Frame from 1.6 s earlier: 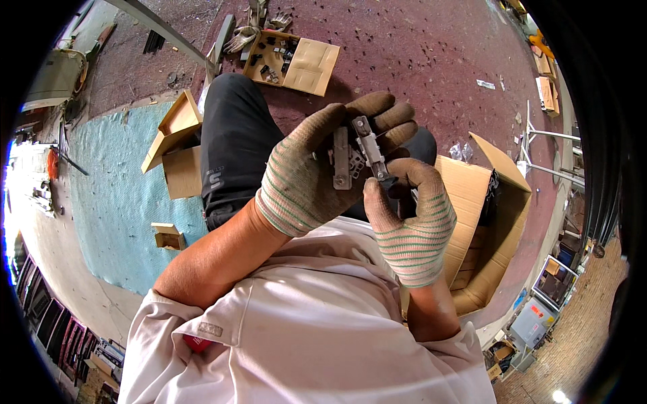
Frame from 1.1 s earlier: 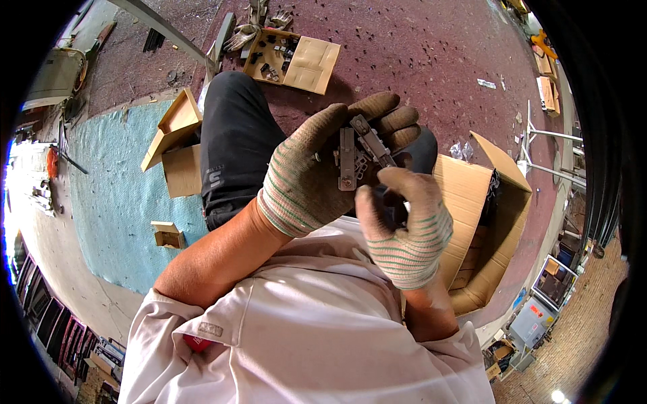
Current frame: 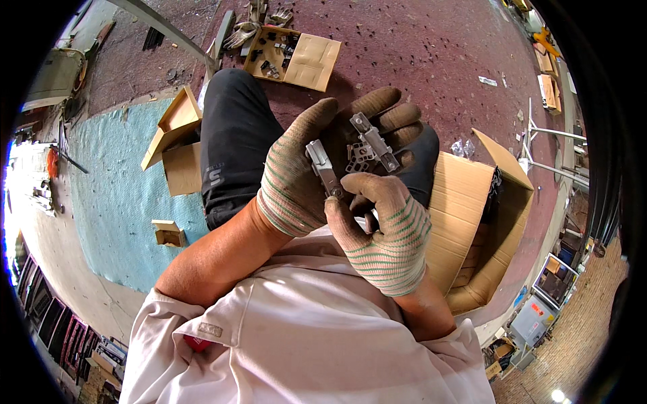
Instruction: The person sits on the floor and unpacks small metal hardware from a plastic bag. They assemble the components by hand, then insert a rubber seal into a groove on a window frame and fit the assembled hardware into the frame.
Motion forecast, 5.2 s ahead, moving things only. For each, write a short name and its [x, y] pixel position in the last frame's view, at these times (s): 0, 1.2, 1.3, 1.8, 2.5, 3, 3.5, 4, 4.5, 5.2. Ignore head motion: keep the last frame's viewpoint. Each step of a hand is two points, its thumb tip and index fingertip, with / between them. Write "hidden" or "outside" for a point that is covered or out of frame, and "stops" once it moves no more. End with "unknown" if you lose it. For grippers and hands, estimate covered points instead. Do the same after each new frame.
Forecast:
long silver metal lock slider: [375, 141] [384, 138] [381, 138] [381, 150] [384, 155] [388, 157] [386, 153] [384, 154] stops
long silver metal lock slider: [325, 170] [335, 173] [335, 172] [334, 176] [338, 177] stops
small perforated metal plate: [362, 153] [366, 157] [367, 159] [399, 165] [418, 153] [399, 153] [388, 152] [385, 153] stops
left hand: [330, 96]/[391, 94] [339, 96]/[405, 108] [339, 96]/[406, 106] [345, 102]/[410, 110] [348, 109]/[408, 120] [355, 112]/[412, 123] [355, 109]/[411, 121] [354, 113]/[410, 126] stops
right hand: [334, 202]/[352, 180] [387, 175]/[376, 155] [384, 175]/[380, 155] [402, 175]/[407, 167] [418, 165]/[428, 153] [408, 173]/[408, 156] [406, 184]/[398, 160] [399, 183]/[390, 164] [386, 189]/[386, 165] [383, 165]/[395, 159]

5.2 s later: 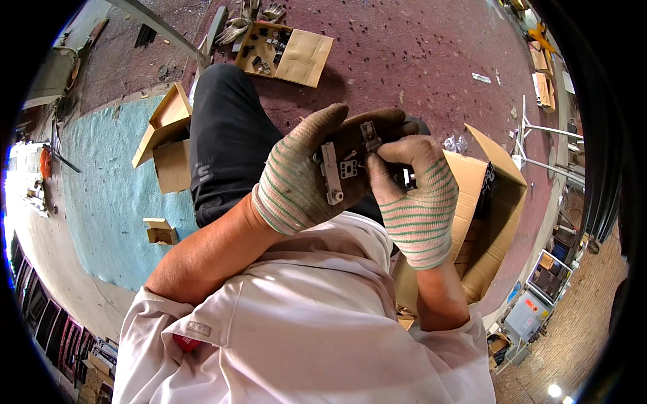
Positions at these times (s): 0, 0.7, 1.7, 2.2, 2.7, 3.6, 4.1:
long silver metal lock slider: [372, 144] [368, 146] [410, 141] [429, 142] [424, 156] [416, 181] [393, 202]
long silver metal lock slider: [332, 173] [329, 172] [330, 169] [328, 166] [326, 165] [379, 141] [372, 137]
small perforated metal plate: [372, 144] [368, 147] [409, 146] [428, 147] hidden hidden hidden
left hand: [339, 104]/[398, 117] [331, 101]/[395, 117] [336, 110]/[391, 118] [332, 101]/[392, 113] [326, 96]/[394, 108] [334, 96]/[395, 105] [345, 103]/[399, 108]
right hand: [374, 159]/[386, 153] [367, 159]/[383, 142] [395, 159]/[406, 143] [422, 154]/[420, 129] [406, 168]/[404, 165] [390, 160]/[395, 156] [361, 175]/[378, 160]

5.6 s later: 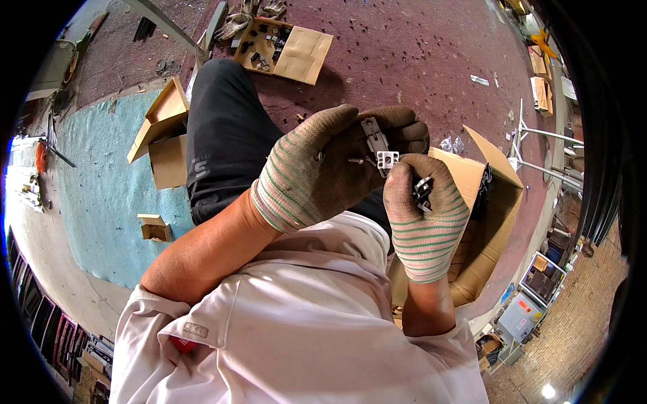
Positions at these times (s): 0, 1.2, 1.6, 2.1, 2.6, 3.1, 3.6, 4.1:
long silver metal lock slider: [423, 191] [423, 191] [427, 188] [428, 173] [434, 187] [424, 187] [418, 178] [412, 176]
long silver metal lock slider: [376, 141] [366, 179] [363, 183] [363, 184] [366, 154] [375, 152] [377, 160] [376, 167]
small perforated metal plate: [387, 160] [393, 154] [394, 157] [396, 152] [400, 158] [388, 163] [379, 165] [376, 171]
left hand: [351, 101]/[406, 113] [375, 131]/[397, 169] [381, 138]/[393, 166] [382, 143]/[394, 155] [362, 139]/[393, 132] [367, 123]/[401, 119] [372, 121]/[409, 127] [377, 131]/[409, 132]
right hand: [394, 169]/[399, 165] [403, 168]/[407, 154] [402, 164]/[409, 154] [394, 160]/[402, 163] [403, 167]/[412, 166] [391, 171]/[402, 170] [388, 170]/[395, 169] [386, 170]/[396, 163]

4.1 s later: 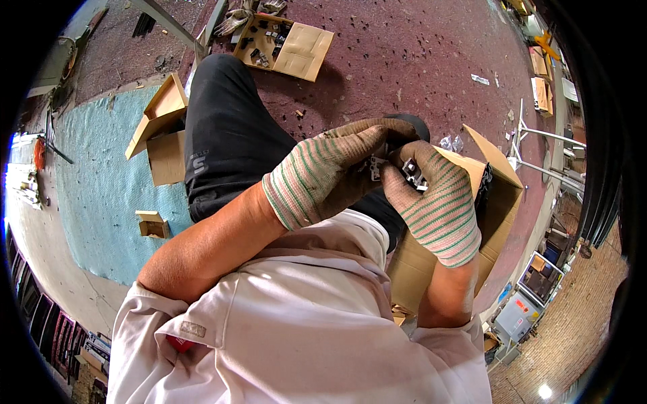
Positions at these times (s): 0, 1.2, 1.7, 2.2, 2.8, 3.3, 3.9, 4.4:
long silver metal lock slider: [413, 175] [403, 170] [394, 166] [444, 171] [439, 176] [447, 172] [435, 183] [441, 184]
long silver metal lock slider: [377, 165] [372, 157] [369, 148] [407, 149] [406, 153] [408, 162] [401, 166] [394, 180]
small perforated metal plate: [377, 169] hidden hidden [406, 161] [407, 166] [408, 171] hidden hidden
left hand: [379, 129]/[411, 130] [372, 124]/[405, 130] [364, 116]/[403, 125] [368, 122]/[395, 147] [400, 153]/[392, 168] [399, 154]/[391, 168] [392, 153]/[383, 172] [385, 160]/[389, 196]
right hand: [387, 168]/[397, 161] [379, 163]/[393, 155] [374, 158]/[384, 150] [409, 160]/[413, 164] [406, 163]/[411, 169] [419, 169]/[416, 173] [405, 172]/[407, 173] [416, 176]/[415, 160]

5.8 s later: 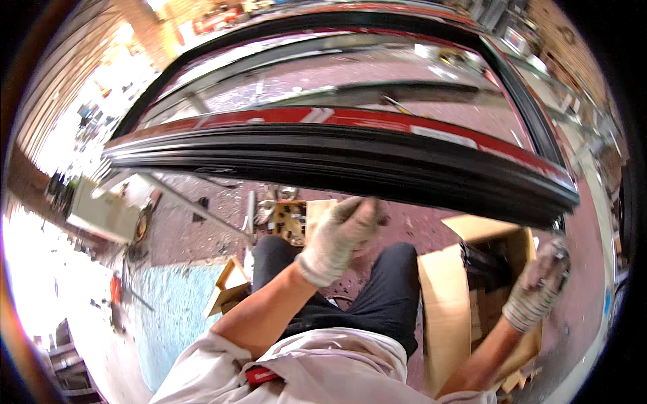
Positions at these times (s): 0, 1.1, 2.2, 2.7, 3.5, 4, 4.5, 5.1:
long silver metal lock slider: hidden hidden [504, 314] [504, 306] [504, 303] [501, 300] [500, 301] hidden
long silver metal lock slider: hidden hidden [465, 276] [461, 271] [462, 268] [456, 264] [448, 265] [437, 260]
black window frame with red tape: [349, 157] [296, 174] [338, 193] [352, 196] [361, 195] [362, 192] [363, 195] [357, 190]
left hand: [366, 202]/[373, 224] [280, 203]/[289, 203] [213, 179]/[235, 194] [251, 188]/[285, 204] [259, 191]/[286, 208] [257, 191]/[289, 204] [257, 191]/[288, 206] [252, 188]/[276, 206]
right hand: [561, 258]/[552, 255] [547, 267]/[550, 245] [488, 287]/[500, 281] [487, 283]/[497, 277] [487, 281]/[496, 275] [483, 276]/[492, 273] [476, 278]/[487, 278] [545, 274]/[529, 270]

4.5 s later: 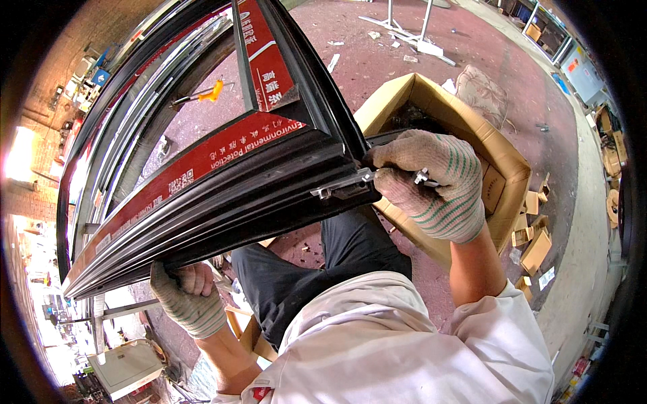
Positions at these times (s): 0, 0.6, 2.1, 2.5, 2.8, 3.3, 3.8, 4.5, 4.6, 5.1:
long thin black strip: hidden hidden [418, 167] [407, 184] [393, 201] [400, 199] [439, 198] [456, 153] [453, 152] [440, 143]
left hand: [151, 264]/[177, 255] [149, 263]/[172, 262] [148, 263]/[177, 276] [173, 290]/[209, 271] [321, 278]/[308, 267] [347, 263]/[331, 257] [371, 253]/[363, 252] [325, 197]/[345, 183] [326, 195]/[346, 181] [333, 190]/[351, 178]
right hand: [369, 177]/[383, 167] [468, 105]/[448, 114] [425, 157]/[427, 161] [406, 186]/[402, 186] [386, 202]/[385, 202] [389, 207]/[387, 206] [433, 197]/[420, 206] [469, 164]/[442, 143] [469, 163]/[442, 143] [450, 155]/[425, 133]

